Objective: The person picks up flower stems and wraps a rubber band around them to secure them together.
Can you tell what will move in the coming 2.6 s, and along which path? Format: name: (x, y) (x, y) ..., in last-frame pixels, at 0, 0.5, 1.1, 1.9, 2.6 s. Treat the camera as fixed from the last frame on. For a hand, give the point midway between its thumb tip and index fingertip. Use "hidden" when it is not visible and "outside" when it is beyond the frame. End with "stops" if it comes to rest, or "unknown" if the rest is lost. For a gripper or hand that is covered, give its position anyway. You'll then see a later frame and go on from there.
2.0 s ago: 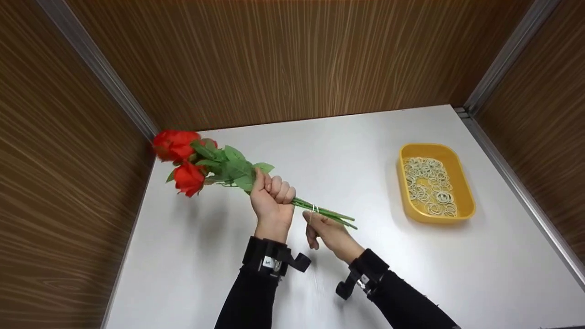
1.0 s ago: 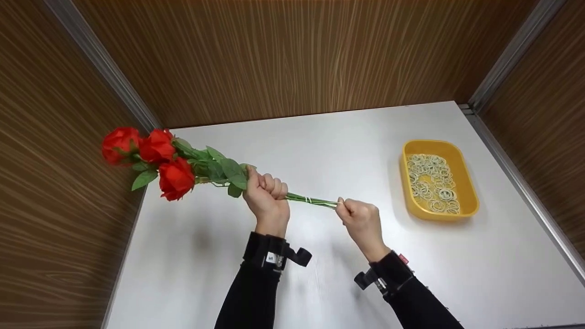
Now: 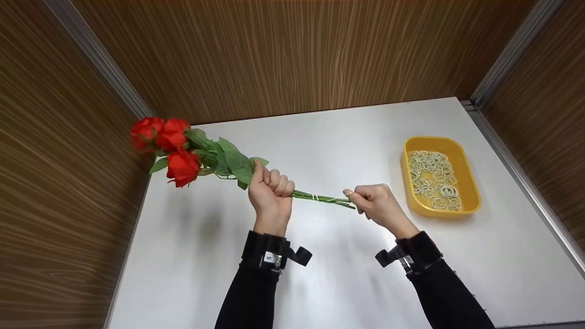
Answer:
bunch of red roses: (233, 164) (240, 157) (256, 152) (262, 160) hidden
pale rubber band: (320, 198) (324, 204) (319, 216) (300, 229) hidden
left hand: (265, 170) (273, 168) (285, 168) (288, 177) unknown
right hand: (358, 199) (354, 196) (329, 202) (341, 198) unknown

